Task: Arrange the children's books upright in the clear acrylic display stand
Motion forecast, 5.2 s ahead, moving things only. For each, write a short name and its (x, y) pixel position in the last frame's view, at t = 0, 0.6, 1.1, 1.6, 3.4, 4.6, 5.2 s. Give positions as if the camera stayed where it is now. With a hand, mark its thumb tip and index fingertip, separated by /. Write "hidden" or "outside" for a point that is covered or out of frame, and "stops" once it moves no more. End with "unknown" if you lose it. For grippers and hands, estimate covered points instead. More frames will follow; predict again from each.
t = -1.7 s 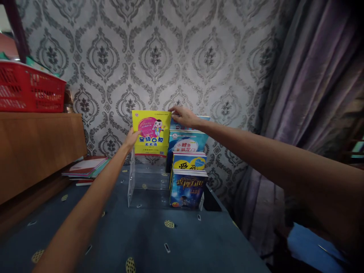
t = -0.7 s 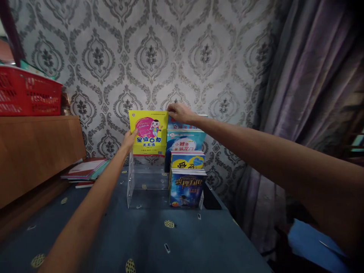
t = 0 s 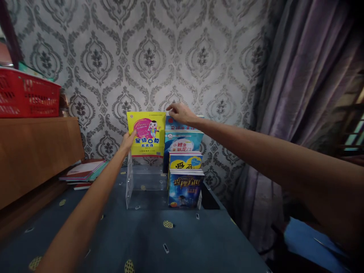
left hand: (138, 129)/(138, 131) (133, 129)/(131, 129) (131, 133)/(131, 133) (132, 136)/(130, 136) (136, 209)/(139, 205) (136, 214)/(140, 211) (86, 176)/(84, 174)

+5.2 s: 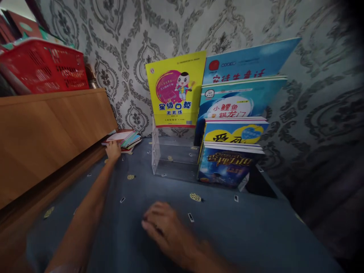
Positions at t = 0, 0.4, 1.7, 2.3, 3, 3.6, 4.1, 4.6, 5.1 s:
reddish-brown and white picture book: (118, 137) hidden (120, 139) (120, 143) (119, 154) (122, 169) (132, 188) (141, 200) (168, 226)
right hand: (145, 222)/(148, 234) (153, 230)/(149, 233) unknown

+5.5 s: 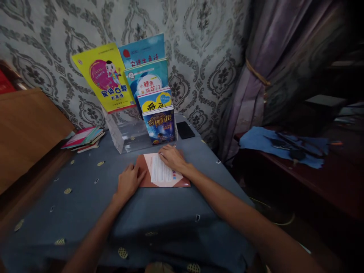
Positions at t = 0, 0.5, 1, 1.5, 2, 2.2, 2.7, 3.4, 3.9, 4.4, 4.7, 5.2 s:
reddish-brown and white picture book: (162, 170) (168, 172) (168, 172) (165, 177) (153, 178) (154, 178) (154, 179) (154, 180) (155, 180) (143, 176) (142, 176) (139, 175)
left hand: (143, 170)/(139, 171) (146, 169)/(145, 165) (155, 187)/(155, 172) (141, 175)/(143, 166) (141, 162)/(143, 160) (146, 160)/(146, 160) (149, 161)/(152, 156) (149, 162)/(152, 157) (146, 163)/(150, 156) (145, 158)/(151, 154) (152, 162)/(155, 157) (163, 166)/(161, 162)
right hand: (159, 154)/(159, 156) (155, 165)/(152, 162) (162, 160)/(161, 157) (167, 154)/(169, 157) (164, 159)/(164, 163) (163, 158)/(163, 161) (155, 163)/(149, 159) (165, 160)/(158, 157) (164, 160)/(158, 156) (163, 153)/(160, 151) (165, 149)/(162, 153) (166, 150)/(165, 157)

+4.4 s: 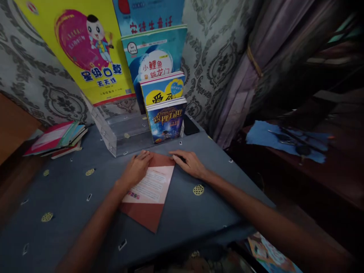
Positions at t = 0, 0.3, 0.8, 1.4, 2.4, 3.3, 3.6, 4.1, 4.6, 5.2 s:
reddish-brown and white picture book: (150, 186) (148, 186) (146, 186) (155, 181) (155, 173) (155, 174) (154, 174) (155, 180) stops
left hand: (148, 162)/(154, 156) (158, 167)/(160, 160) (173, 171)/(169, 166) (184, 180)/(183, 172) (182, 171)/(179, 169) (182, 173)/(178, 171) (167, 171)/(168, 166) (143, 174)/(144, 170) (144, 173)/(143, 173) (143, 177)/(143, 171)
right hand: (173, 156)/(166, 154) (175, 152)/(169, 156) (176, 153)/(173, 160) (181, 149)/(174, 151) (183, 147)/(178, 156) (181, 154)/(182, 163) (179, 171)/(176, 166) (181, 169)/(175, 165) (178, 162)/(172, 164) (176, 157)/(169, 159)

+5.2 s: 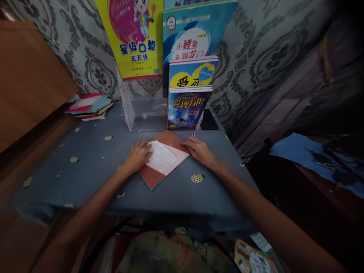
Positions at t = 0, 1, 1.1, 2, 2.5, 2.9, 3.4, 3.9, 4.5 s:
left hand: (150, 153)/(151, 149) (150, 188)/(152, 181) (150, 186)/(152, 183) (150, 185)/(154, 187) (134, 155)/(134, 153) (131, 162)/(134, 159) (140, 188)/(141, 173) (142, 181)/(144, 172) (148, 181)/(154, 171)
right hand: (185, 145)/(178, 146) (153, 171)/(149, 173) (153, 171)/(150, 173) (153, 183)/(152, 184) (152, 190)/(151, 190) (152, 202)/(156, 191) (173, 182)/(172, 184) (172, 177)/(172, 178) (169, 178)/(166, 176)

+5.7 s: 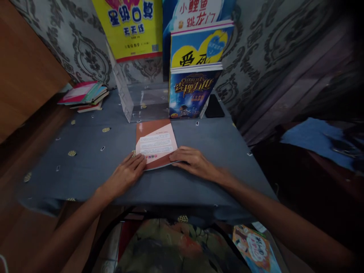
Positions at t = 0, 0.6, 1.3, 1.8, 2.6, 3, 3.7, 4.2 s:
reddish-brown and white picture book: (156, 143) (154, 143) (155, 144) (161, 147) (159, 154) (161, 154) (167, 152) (168, 147)
left hand: (141, 168)/(148, 161) (142, 164)/(151, 154) (132, 164)/(136, 166) (138, 145)/(135, 144) (166, 152)/(166, 141) (147, 144)/(146, 134) (146, 155)/(152, 146) (149, 139)/(153, 134)
right hand: (172, 164)/(167, 162) (164, 168)/(161, 167) (181, 135)/(179, 131) (183, 135)/(185, 128) (166, 147)/(158, 139) (166, 147)/(163, 137) (186, 157)/(182, 148) (181, 169)/(179, 152)

